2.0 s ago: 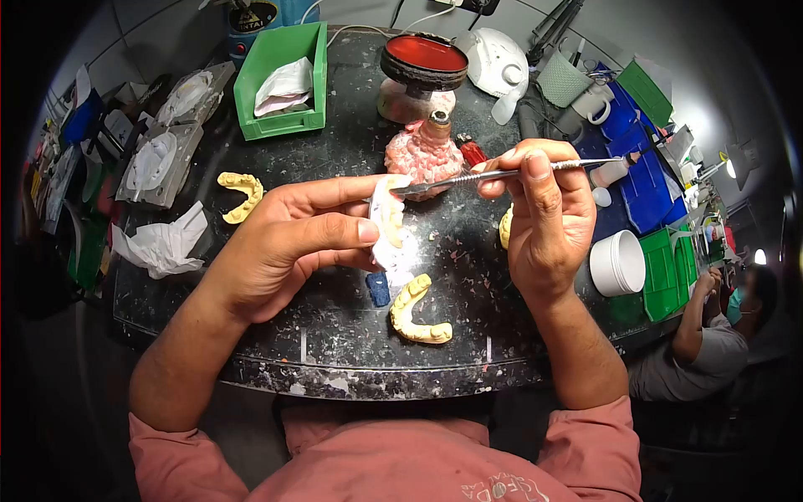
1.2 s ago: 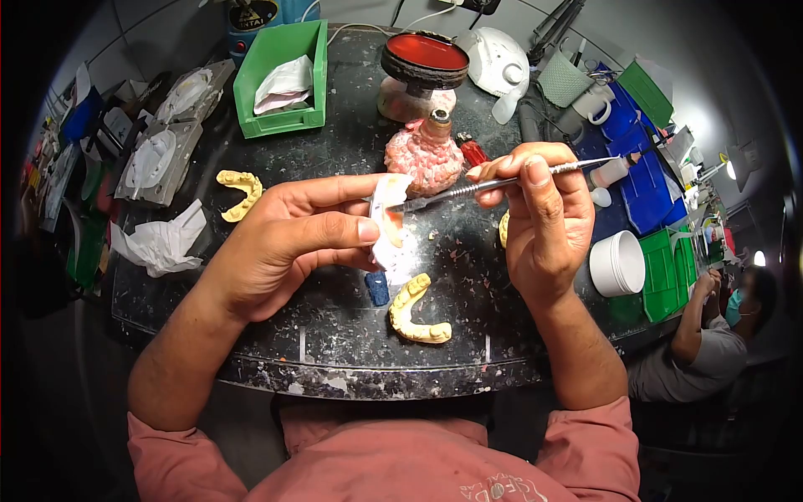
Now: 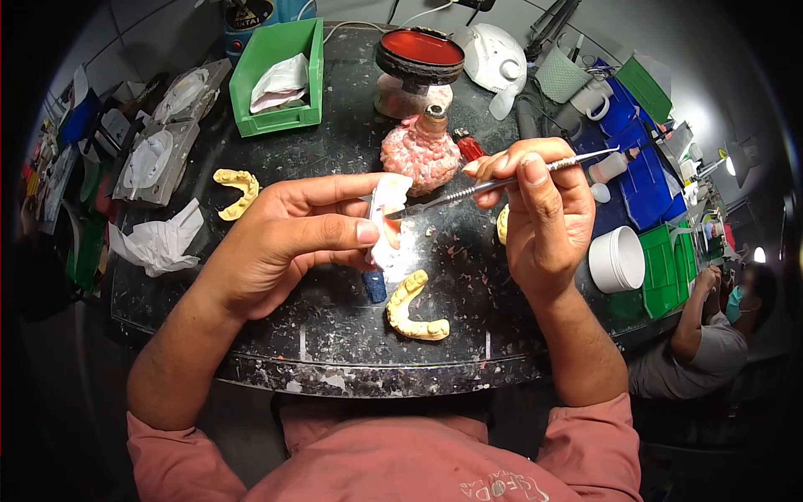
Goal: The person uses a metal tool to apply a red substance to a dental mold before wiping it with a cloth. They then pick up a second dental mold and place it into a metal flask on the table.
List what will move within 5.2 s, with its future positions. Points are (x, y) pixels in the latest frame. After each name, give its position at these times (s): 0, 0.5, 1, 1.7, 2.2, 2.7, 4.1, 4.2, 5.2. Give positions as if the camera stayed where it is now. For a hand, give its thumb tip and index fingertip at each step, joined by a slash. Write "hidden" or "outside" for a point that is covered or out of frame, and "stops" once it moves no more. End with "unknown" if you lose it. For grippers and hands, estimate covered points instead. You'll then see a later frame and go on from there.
white dental model with pink wax denture: (388, 220) (384, 216) (379, 206) (349, 165) (341, 160) (342, 161) (389, 200) stops
metal wax spatula: (502, 182) (511, 182) (516, 155) (506, 159) (506, 158) (529, 148) (527, 167) (525, 167) (517, 162)
left hand: (371, 226)/(388, 187) (367, 229)/(382, 181) (365, 221)/(380, 174) (353, 195)/(325, 137) (356, 196)/(319, 138) (354, 200)/(324, 132) (380, 242)/(383, 164) (381, 241)/(386, 163) (377, 240)/(380, 163)
right hand: (531, 168)/(510, 159) (550, 156)/(523, 154) (549, 133)/(532, 137) (536, 137)/(519, 145) (535, 136)/(517, 143) (564, 129)/(544, 133) (551, 163)/(529, 151) (549, 165)/(529, 151) unknown

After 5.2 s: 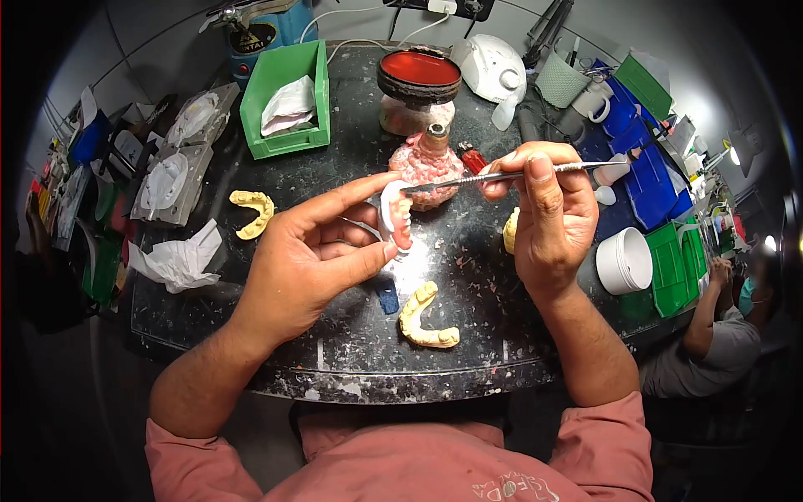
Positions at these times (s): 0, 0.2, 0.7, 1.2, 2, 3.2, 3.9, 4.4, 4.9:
metal wax spatula: (512, 176) (511, 175) (505, 179) (544, 116) (539, 98) (505, 171) stops
left hand: (386, 255)/(386, 182) (385, 254)/(387, 184) (389, 252)/(391, 183) (387, 248)/(389, 178) (381, 238)/(383, 175) (384, 250)/(392, 185) stops

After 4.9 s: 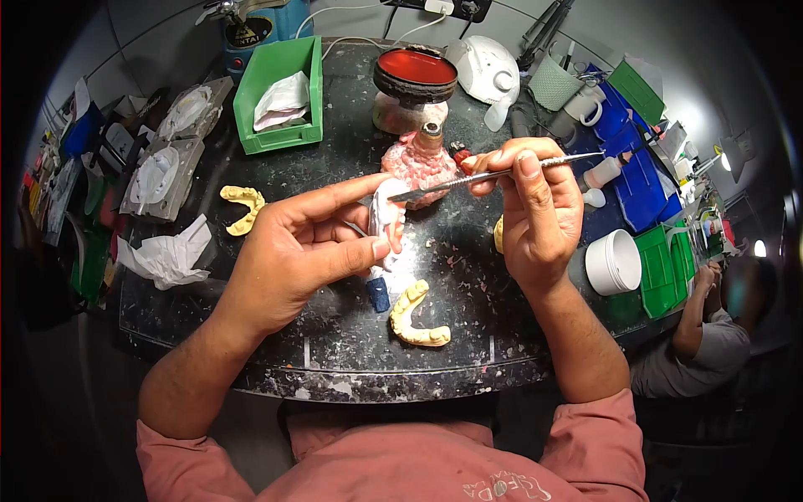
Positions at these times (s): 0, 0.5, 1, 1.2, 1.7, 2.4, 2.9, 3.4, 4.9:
metal wax spatula: (497, 174) (491, 174) (540, 136) (540, 135) (513, 173) (508, 177) (509, 183) (500, 163) (506, 171)
right hand: (529, 162)/(499, 158) (524, 158)/(495, 157) (554, 133)/(535, 124) (552, 132)/(533, 123) (537, 163)/(514, 160) (530, 166)/(508, 161) (528, 175)/(508, 168) (534, 155)/(510, 150) (541, 151)/(517, 152)

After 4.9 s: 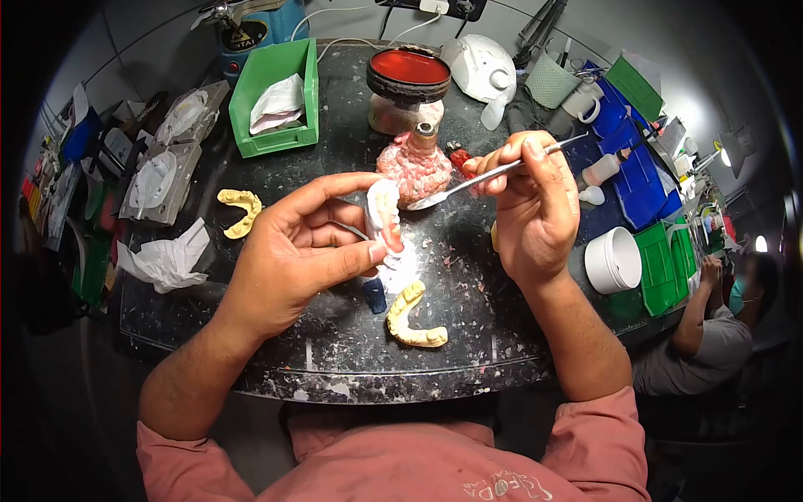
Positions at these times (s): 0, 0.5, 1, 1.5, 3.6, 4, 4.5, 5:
white dental model with pink wax denture: (384, 218) (360, 187) (333, 169) (325, 167) (376, 221) stops
metal wax spatula: (501, 169) (517, 147) (499, 153) (496, 156) (502, 182) (500, 183) stops
left hand: (377, 252)/(379, 182) (347, 207)/(352, 157) (333, 192)/(308, 153) (330, 193)/(308, 154) (358, 223)/(380, 191) stops
right hand: (535, 149)/(511, 151) (547, 133)/(527, 134) (524, 137)/(507, 141) (524, 135)/(503, 142) (530, 178)/(509, 165) stops

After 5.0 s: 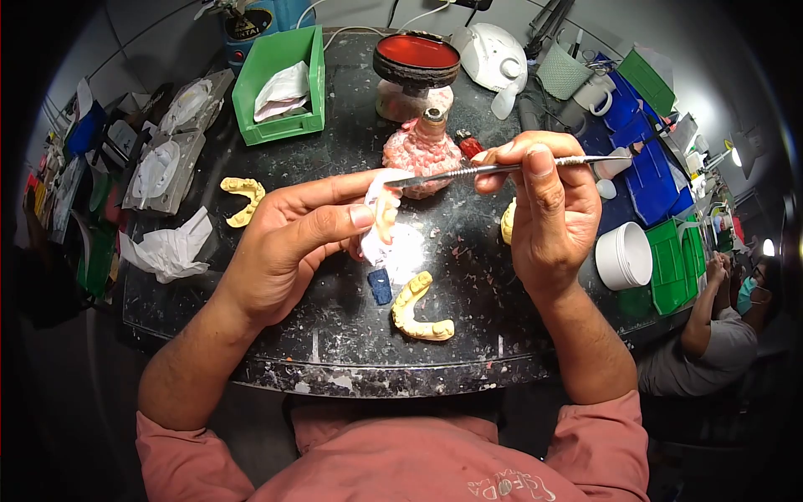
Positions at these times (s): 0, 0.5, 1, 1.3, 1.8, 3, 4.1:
white dental model with pink wax denture: (383, 211) (381, 212) (379, 213) (384, 203) (368, 177) (367, 173) (385, 191)
metal wax spatula: (507, 167) (504, 172) (502, 171) (524, 147) (517, 142) (536, 52) (525, 168)
left hand: (361, 213)/(387, 180) (358, 213)/(384, 181) (357, 204)/(385, 181) (360, 203)/(385, 169) (359, 198)/(351, 142) (357, 208)/(333, 171) (369, 235)/(344, 198)
right hand: (539, 162)/(515, 150) (537, 159)/(512, 154) (537, 159)/(509, 156) (566, 133)/(541, 132) (546, 124)/(524, 129) (543, 47)/(522, 47) (564, 163)/(528, 150)

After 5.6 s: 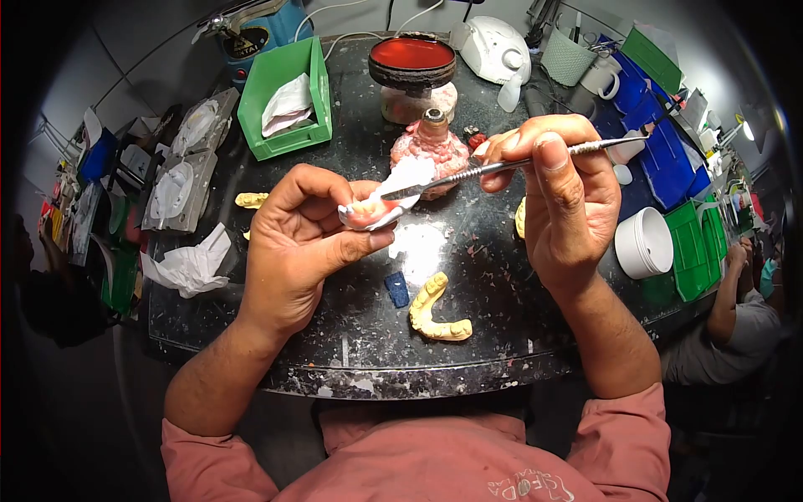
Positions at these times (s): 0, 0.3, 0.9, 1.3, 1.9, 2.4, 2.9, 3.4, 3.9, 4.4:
metal wax spatula: (514, 162) (512, 159) (496, 153) (497, 152) (550, 67) (534, 56) (509, 156) (506, 163) (507, 162) (500, 167)
right hand: (552, 151)/(520, 141) (556, 147)/(518, 139) (547, 137)/(512, 133) (547, 133)/(516, 131) (569, 64)/(547, 56) (560, 53)/(534, 52) (563, 132)/(527, 134) (556, 134)/(519, 141) (559, 133)/(523, 140) (550, 140)/(515, 143)

